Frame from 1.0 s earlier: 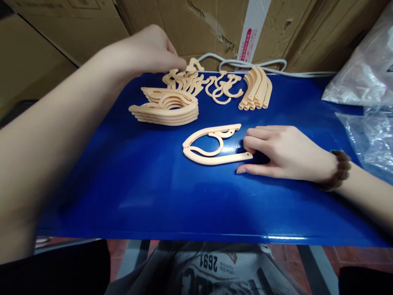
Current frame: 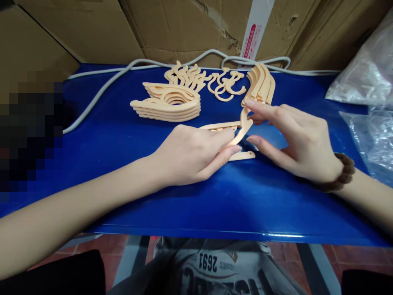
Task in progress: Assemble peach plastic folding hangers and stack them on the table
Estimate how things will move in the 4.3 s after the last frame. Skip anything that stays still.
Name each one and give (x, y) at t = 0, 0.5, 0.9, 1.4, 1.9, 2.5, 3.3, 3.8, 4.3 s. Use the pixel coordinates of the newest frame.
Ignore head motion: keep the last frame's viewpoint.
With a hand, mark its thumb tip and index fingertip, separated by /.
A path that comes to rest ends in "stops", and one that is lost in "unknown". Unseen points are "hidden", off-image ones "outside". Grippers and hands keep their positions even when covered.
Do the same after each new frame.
peach plastic folding hanger: (220, 141) (220, 141) (220, 141) (217, 142) (215, 140) (217, 140) (214, 136) stops
small peach hanger end clip: (244, 127) (249, 128) (273, 125) (257, 116) (257, 118) (258, 121) (267, 116) (256, 124) (255, 133)
left hand: (235, 145)/(222, 150) (239, 156)/(225, 154) (218, 133)/(214, 130) (210, 126)/(207, 129) (211, 122)/(206, 129) (233, 162)/(234, 151) (230, 149)/(229, 145) stops
right hand: (249, 139)/(240, 106) (241, 155)/(230, 119) (261, 121)/(261, 120) (262, 126)/(251, 134) (254, 132)/(251, 136) (257, 130)/(249, 139) (261, 123)/(259, 105) (256, 127)/(256, 140) (253, 135)/(266, 148)

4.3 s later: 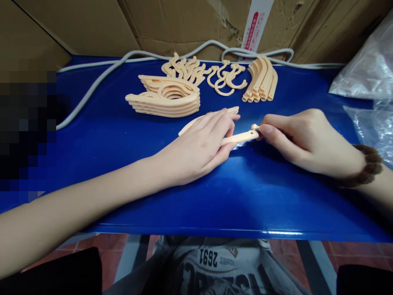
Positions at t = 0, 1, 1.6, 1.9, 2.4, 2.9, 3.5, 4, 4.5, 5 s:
peach plastic folding hanger: (216, 129) (216, 129) (216, 130) (216, 131) (215, 131) (216, 133) (216, 134) (217, 134) (217, 135) (219, 142)
small peach hanger end clip: (259, 129) (259, 131) hidden hidden hidden (265, 144) (265, 147) (266, 148) (266, 149) (264, 170)
left hand: (233, 143)/(231, 143) (232, 144)/(234, 140) (231, 144)/(234, 140) (231, 145)/(235, 138) (230, 145)/(233, 140) (231, 147)/(232, 143) (231, 149)/(233, 147) (232, 150)/(232, 148) (231, 150)/(232, 149) (226, 145)/(232, 139)
right hand: (257, 131)/(269, 144) (254, 141)/(252, 138) (255, 139)/(253, 132) (253, 139)/(256, 132) (251, 141)/(257, 135) (246, 149)/(263, 147) (244, 150)/(264, 151) (245, 151)/(263, 151) (245, 151)/(269, 152) (241, 175)/(267, 172)

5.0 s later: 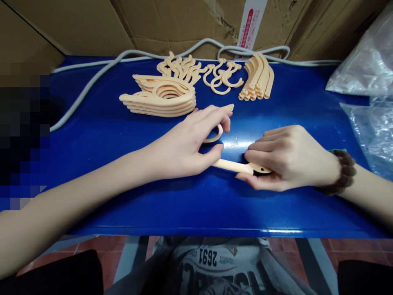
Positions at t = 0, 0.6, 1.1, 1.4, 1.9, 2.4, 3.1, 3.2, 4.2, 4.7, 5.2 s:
peach plastic folding hanger: (215, 141) (217, 141) (218, 141) (219, 141) (219, 141) (218, 142) (216, 153) (215, 153) (222, 135) (221, 135) (235, 147)
small peach hanger end clip: (260, 168) (253, 164) (250, 146) (250, 148) (250, 147) (256, 149) (242, 173) (242, 174) (242, 141) (237, 131) (243, 130)
left hand: (222, 144)/(228, 138) (213, 135)/(226, 128) (218, 134)/(222, 128) (220, 135)/(221, 126) (218, 137)/(222, 124) (219, 138)/(224, 125) (221, 137)/(228, 124) (222, 136)/(230, 124) (199, 133)/(226, 123) (209, 127)/(230, 123) (214, 142)/(244, 124)
right hand: (238, 174)/(264, 170) (235, 188)/(257, 168) (234, 190)/(252, 168) (233, 188)/(250, 169) (233, 184)/(249, 169) (235, 184)/(252, 163) (229, 186)/(243, 165) (228, 201)/(239, 169) (247, 147)/(242, 149) (247, 139)/(246, 137) (248, 136)/(247, 134)

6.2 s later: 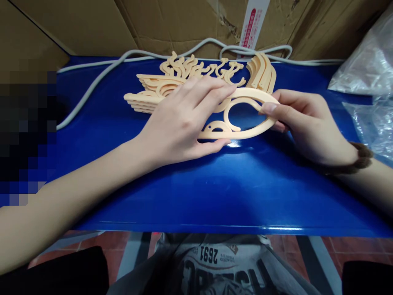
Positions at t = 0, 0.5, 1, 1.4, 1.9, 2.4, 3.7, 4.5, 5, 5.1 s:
peach plastic folding hanger: (233, 114) (232, 115) (186, 59) (159, 79) (161, 85) stops
small peach hanger end clip: (220, 98) (218, 99) (164, 50) (148, 72) (149, 77) stops
left hand: (226, 138)/(235, 92) (224, 138)/(232, 93) (181, 96)/(182, 24) (140, 94)/(152, 47) (148, 101)/(160, 56) (158, 95)/(162, 57) (157, 98)/(161, 61) stops
right hand: (258, 105)/(273, 124) (257, 106)/(268, 127) (249, 122)/(245, 117) (240, 143)/(234, 131) stops

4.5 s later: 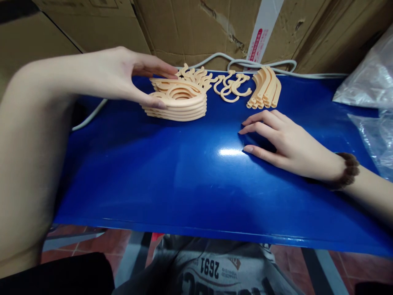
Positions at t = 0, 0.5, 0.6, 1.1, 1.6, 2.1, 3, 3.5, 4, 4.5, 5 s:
curved peach hanger arm: hidden hidden hidden (277, 87) (277, 87) (277, 87) (286, 109) (234, 146) (223, 153) (217, 158) (215, 159)
left hand: (169, 106)/(173, 71) (169, 106)/(172, 72) (169, 106)/(172, 71) (230, 141)/(248, 116) (232, 152)/(238, 127) (231, 153)/(238, 127) (231, 153)/(238, 127) (226, 145)/(242, 127) (219, 137)/(238, 136) (232, 144)/(230, 143) (233, 149)/(230, 143)
right hand: (246, 150)/(240, 136) (246, 149)/(239, 137) (245, 150)/(240, 137) (250, 143)/(243, 133) (250, 142)/(243, 132) (285, 103)/(279, 105) (266, 127)/(282, 132) (237, 196)/(227, 188) (237, 200)/(217, 194) (255, 95)/(258, 96) (238, 73)/(237, 72)

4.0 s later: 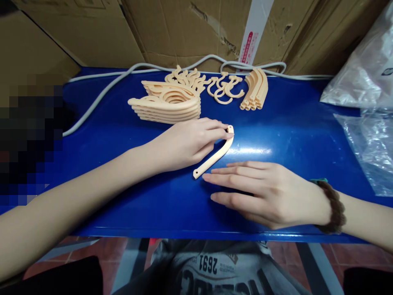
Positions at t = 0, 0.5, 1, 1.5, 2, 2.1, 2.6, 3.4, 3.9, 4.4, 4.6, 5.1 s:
curved peach hanger arm: (218, 155) (212, 160) (210, 161) (210, 160) (210, 160) (210, 161) (205, 162) (208, 150) (204, 143) (203, 141) (202, 141) (198, 141)
peach plastic hanger hook: (232, 85) (232, 85) (232, 85) (230, 83) (245, 47) (254, 49) (246, 106) (246, 109) stops
left hand: (213, 139)/(231, 137) (226, 146)/(224, 145) (227, 151)/(224, 145) (228, 151)/(225, 143) (226, 151)/(225, 136) (225, 151)/(223, 137) (221, 152)/(221, 140) (216, 154)/(220, 151) (211, 147)/(212, 146) (221, 144)/(216, 141) (222, 142)/(218, 140) (221, 142)/(210, 144)
right hand: (232, 201)/(213, 195) (247, 98)/(250, 98) (231, 75)/(229, 74) (230, 75)/(234, 73) (236, 73)/(239, 63) (238, 82)/(243, 80) (238, 119)/(238, 127) (238, 122)/(239, 130) (238, 121)/(238, 130) (236, 120)/(239, 129) (236, 120)/(240, 129) (235, 123)/(243, 122)

